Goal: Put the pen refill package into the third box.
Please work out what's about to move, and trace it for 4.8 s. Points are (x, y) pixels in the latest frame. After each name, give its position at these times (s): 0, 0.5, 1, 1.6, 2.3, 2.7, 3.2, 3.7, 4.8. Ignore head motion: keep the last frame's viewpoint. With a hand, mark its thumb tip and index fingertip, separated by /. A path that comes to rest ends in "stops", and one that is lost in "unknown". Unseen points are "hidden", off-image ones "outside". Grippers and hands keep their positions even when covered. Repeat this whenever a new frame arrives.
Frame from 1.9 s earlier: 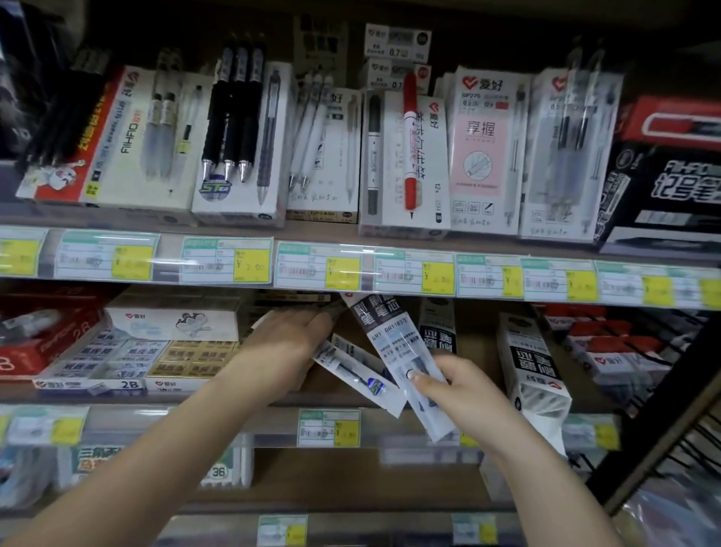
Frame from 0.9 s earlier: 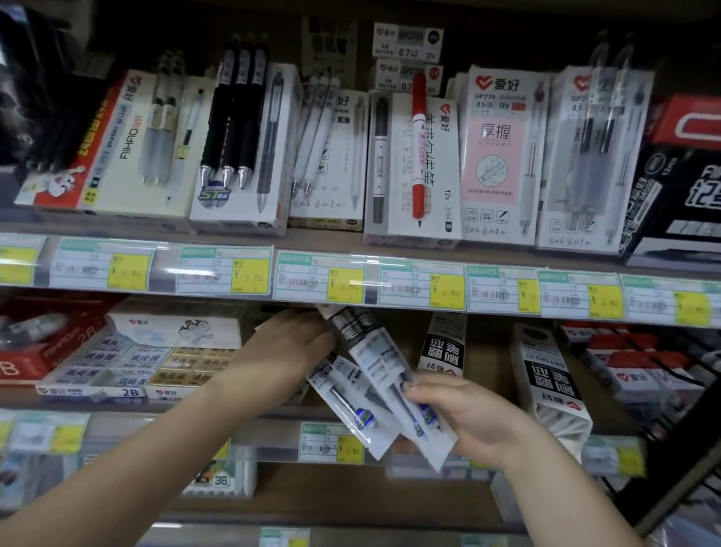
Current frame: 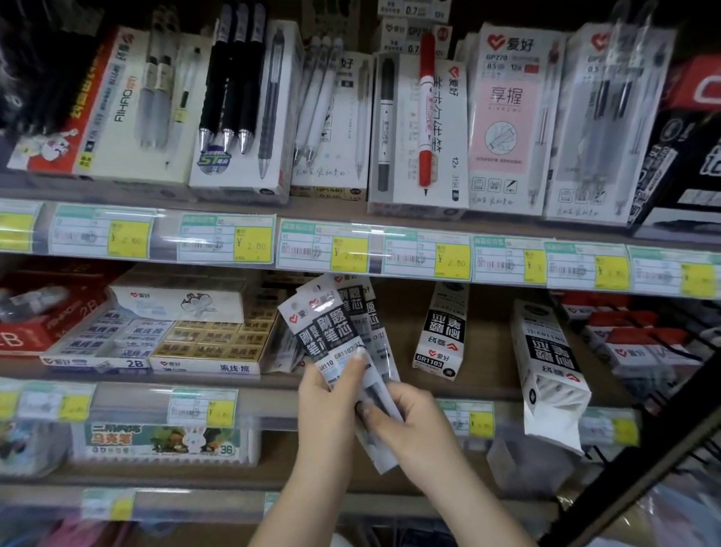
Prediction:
bunch of pen refill packages: (351, 367) (348, 391) (347, 399) (350, 421) (351, 425) (353, 428) (352, 430) (349, 415) (352, 412)
left hand: (359, 342)/(358, 340) (344, 374)/(354, 367) (328, 369)/(345, 364) (335, 385)/(366, 381) (342, 399)/(360, 392) (338, 402)/(373, 397) (355, 408)/(378, 408) (338, 394)/(362, 380) (336, 398)/(354, 380)
right hand: (355, 398)/(355, 412) (350, 424)/(344, 417) (363, 417)/(359, 428) (361, 434)/(341, 432) (367, 424)/(358, 435) (364, 431)/(345, 435) (365, 431)/(358, 439) (382, 432)/(373, 435) (378, 454)/(383, 382)

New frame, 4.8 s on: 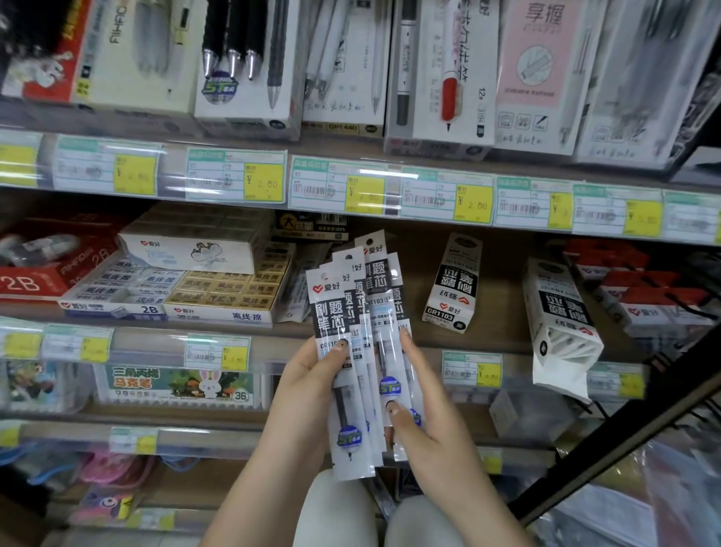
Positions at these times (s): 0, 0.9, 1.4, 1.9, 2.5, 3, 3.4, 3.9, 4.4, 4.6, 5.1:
bunch of pen refill packages: (363, 359) (366, 362) (385, 369) (383, 367) (383, 371) (390, 373) (390, 372) (391, 374) (392, 374) (393, 374) (398, 372)
left hand: (347, 345)/(365, 329) (358, 342)/(377, 331) (368, 351)/(391, 353) (368, 348)/(387, 339) (368, 351)/(384, 335) (357, 353)/(386, 340) (382, 360)/(392, 344) (380, 359)/(393, 347) (383, 360)/(397, 347) (383, 361)/(397, 347) (387, 356)/(402, 348)
right hand: (388, 398)/(394, 330) (392, 381)/(375, 365) (407, 362)/(394, 355) (393, 390)/(392, 347) (390, 386)/(380, 354) (387, 391)/(387, 352) (386, 391)/(386, 354) (392, 392)/(392, 352) (400, 386)/(397, 352) (401, 387)/(398, 353) (416, 379)/(401, 351)

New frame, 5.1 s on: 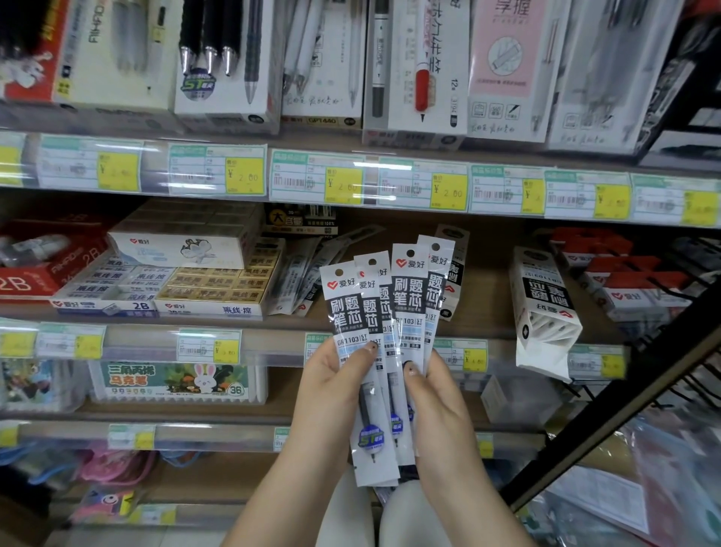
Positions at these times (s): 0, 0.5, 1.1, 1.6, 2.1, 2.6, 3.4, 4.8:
bunch of pen refill packages: (384, 359) (384, 358) (399, 353) (420, 358) (430, 370) (437, 363) (436, 365) (400, 373)
pen refill package: hidden hidden (292, 277) (292, 277) (300, 262) (320, 264) (340, 260) (344, 364)
left hand: (374, 343)/(387, 335) (373, 343)/(385, 333) (398, 330)/(414, 329) (416, 328)/(434, 340) (293, 300)/(296, 284) (304, 297)/(304, 284) (296, 297)/(309, 279) (327, 318)/(347, 294)
right hand: (402, 364)/(387, 337) (413, 360)/(406, 351) (381, 374)/(372, 339) (384, 380)/(385, 342) (408, 398)/(399, 371) (417, 390)/(406, 361) (417, 392)/(406, 362) (383, 420)/(358, 399)

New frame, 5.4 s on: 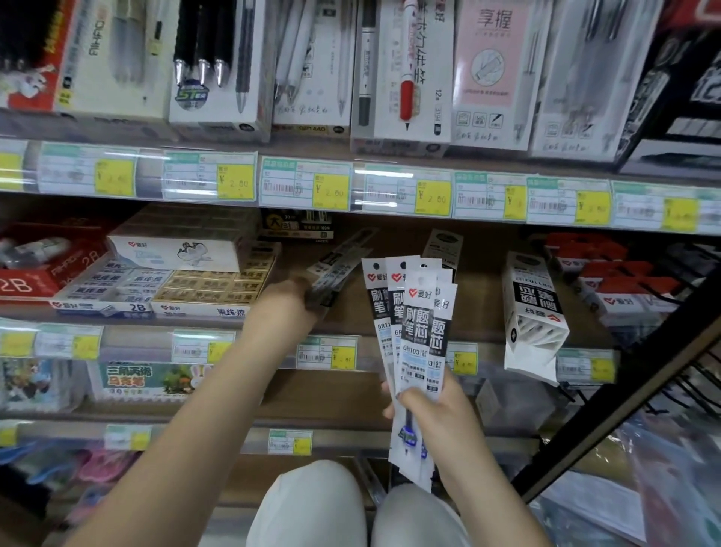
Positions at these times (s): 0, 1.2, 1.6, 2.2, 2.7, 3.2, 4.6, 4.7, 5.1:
bunch of pen refill packages: (417, 368) (432, 349) (417, 355) (393, 355) (431, 355) (442, 346) (429, 360) (433, 360) (440, 356)
pen refill package: (335, 268) (328, 278) (334, 325) (393, 361) hidden hidden hidden hidden hidden
pen refill package: hidden hidden hidden hidden (361, 278) (357, 244) hidden hidden hidden
pen refill package: hidden hidden hidden hidden (331, 293) (331, 293) (339, 271) (338, 271) (337, 260)
left hand: (318, 307)/(312, 286) (294, 258)/(284, 237) (312, 269)/(299, 249) (349, 285)/(361, 280) (306, 290)/(320, 270) (319, 270)/(313, 255) (337, 298)/(323, 282) (341, 305)/(321, 283) (324, 296)/(324, 277)
right hand: (401, 392)/(388, 358) (398, 369)/(412, 342) (380, 384)/(394, 357) (359, 375)/(370, 358) (396, 374)/(400, 362) (404, 366)/(419, 350) (399, 378)/(400, 361) (403, 379)/(401, 359) (410, 376)/(412, 356)

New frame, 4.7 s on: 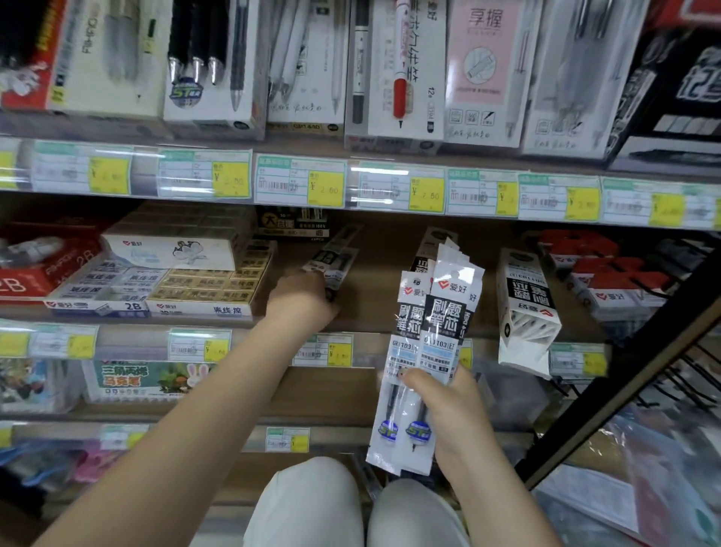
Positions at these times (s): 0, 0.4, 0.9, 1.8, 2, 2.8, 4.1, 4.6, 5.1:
bunch of pen refill packages: (428, 355) (435, 351) (462, 339) (417, 357) (417, 352) (411, 355) (453, 335) (410, 349) (439, 346)
pen refill package: (333, 268) (333, 257) (337, 329) (424, 362) hidden hidden hidden hidden hidden
pen refill package: (345, 237) (345, 237) (345, 237) (345, 237) (342, 244) (353, 257) (346, 285) (412, 364) hidden
left hand: (337, 302)/(317, 280) (320, 294)/(320, 274) (291, 275)/(312, 274) (334, 280)/(342, 250) (337, 270)/(332, 255) (329, 276)/(316, 268) (284, 256)/(305, 278) (390, 295)/(379, 313) (415, 280)/(427, 302)
right hand: (399, 375)/(397, 355) (406, 372)/(408, 352) (417, 358)/(434, 339) (382, 369)/(389, 351) (383, 370)/(392, 351) (382, 365)/(389, 349) (402, 351)/(424, 336) (366, 377)/(385, 342) (397, 355)/(412, 335)

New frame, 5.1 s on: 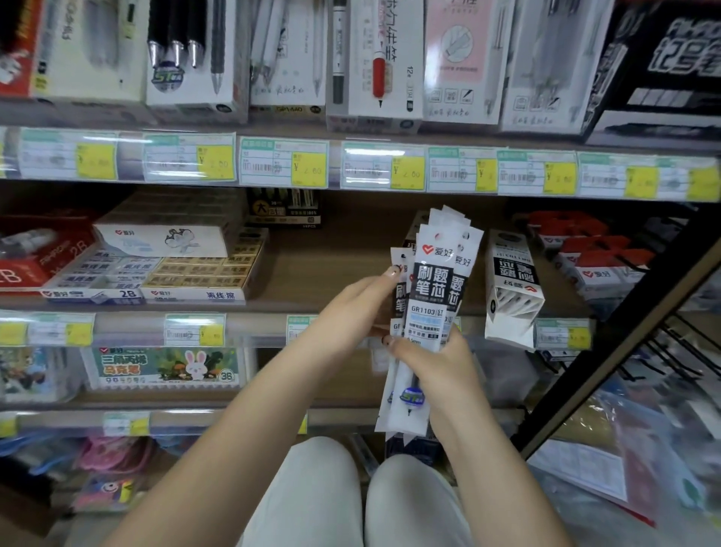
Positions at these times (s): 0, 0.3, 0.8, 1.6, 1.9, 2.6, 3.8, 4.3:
bunch of pen refill packages: (426, 323) (450, 301) (447, 299) (459, 305) (457, 307) (464, 309) (470, 309) (451, 321)
left hand: (401, 259)/(414, 281) (380, 305)/(414, 342) (391, 341)/(430, 341) (410, 348)/(447, 356) (404, 341)/(429, 344) (390, 330)/(425, 336) (402, 345)/(395, 355) (399, 330)/(399, 320)
right hand: (386, 333)/(400, 313) (402, 315)/(414, 300) (394, 316)/(416, 308) (403, 327)/(431, 308) (400, 333)/(428, 313) (411, 329)/(433, 307) (426, 321)/(435, 302) (409, 334)/(416, 314)

